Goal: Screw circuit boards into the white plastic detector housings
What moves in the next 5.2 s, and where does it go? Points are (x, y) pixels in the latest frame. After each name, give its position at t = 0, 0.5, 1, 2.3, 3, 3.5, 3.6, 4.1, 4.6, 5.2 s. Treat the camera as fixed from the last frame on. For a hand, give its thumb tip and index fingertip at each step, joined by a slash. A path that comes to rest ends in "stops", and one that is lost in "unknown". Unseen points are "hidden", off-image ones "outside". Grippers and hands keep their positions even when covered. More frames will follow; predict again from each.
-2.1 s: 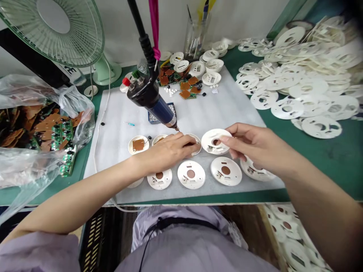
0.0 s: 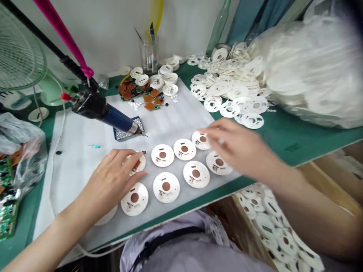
white plastic cover disc: hidden hidden hidden (179, 149) (162, 154) (150, 154) (149, 151) (136, 164) (139, 165) (135, 165)
left hand: (147, 169)/(146, 156) (127, 161)/(130, 152) (128, 162)/(132, 153) (141, 160)/(145, 161) (130, 178)/(145, 166) (135, 177)/(145, 168) (133, 177)/(141, 167) (136, 175)/(129, 153) (127, 173)/(135, 168) (136, 174)/(127, 155)

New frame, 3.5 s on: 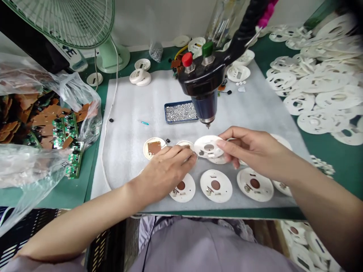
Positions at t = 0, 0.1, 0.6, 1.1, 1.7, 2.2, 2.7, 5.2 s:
white plastic cover disc: (209, 147) (209, 143) (187, 152) (189, 154) (186, 154) (186, 154) (185, 152) (186, 155)
left hand: (184, 165)/(196, 159) (182, 165)/(194, 158) (186, 164)/(185, 139) (178, 159)/(186, 157) (185, 162)/(182, 141) (187, 164)/(181, 141) (180, 161)/(188, 156) (168, 147)/(170, 146)
right hand: (216, 144)/(217, 147) (217, 139)/(214, 138) (189, 147)/(184, 140) (191, 148)/(186, 142) (189, 149)/(184, 141) (193, 149)/(191, 147) (209, 155)/(199, 154) (235, 164)/(237, 158)

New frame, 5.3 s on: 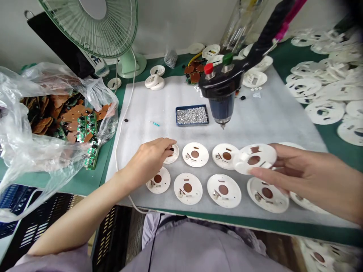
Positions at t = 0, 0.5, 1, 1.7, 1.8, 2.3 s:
white plastic cover disc: (255, 159) (221, 156) (192, 155) (166, 149) stops
left hand: (173, 150)/(177, 148) (167, 167)/(177, 157) (165, 165)/(176, 158) (169, 167)/(164, 138) (169, 166)/(164, 138) (168, 163)/(163, 140)
right hand: (244, 170)/(244, 167) (223, 161)/(222, 152) (192, 157)/(191, 150) (169, 144)/(168, 139) (169, 146)/(168, 141) (168, 145)/(168, 142)

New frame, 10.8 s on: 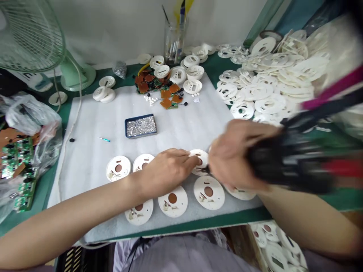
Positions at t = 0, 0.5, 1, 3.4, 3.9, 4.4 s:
black and blue electric screwdriver: (278, 161) (267, 156) (236, 146) (204, 149) (203, 136) (172, 147)
left hand: (186, 161)/(189, 167) (142, 125)/(140, 126) (164, 163)/(169, 165) (166, 167)/(168, 169) (146, 127)/(148, 128) (140, 117)/(145, 118)
right hand: (247, 152)/(228, 180) (298, 156)/(281, 184) (238, 113)/(229, 174) (201, 141)/(227, 163) (196, 139)/(177, 157) unknown

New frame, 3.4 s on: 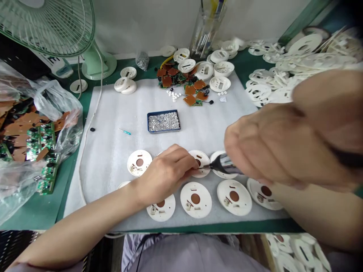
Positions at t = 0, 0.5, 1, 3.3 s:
black and blue electric screwdriver: (289, 155) (309, 140) hidden (141, 174)
left hand: (194, 167)/(196, 170) (172, 123)/(172, 124) (166, 112)/(170, 114) (157, 173)/(162, 173)

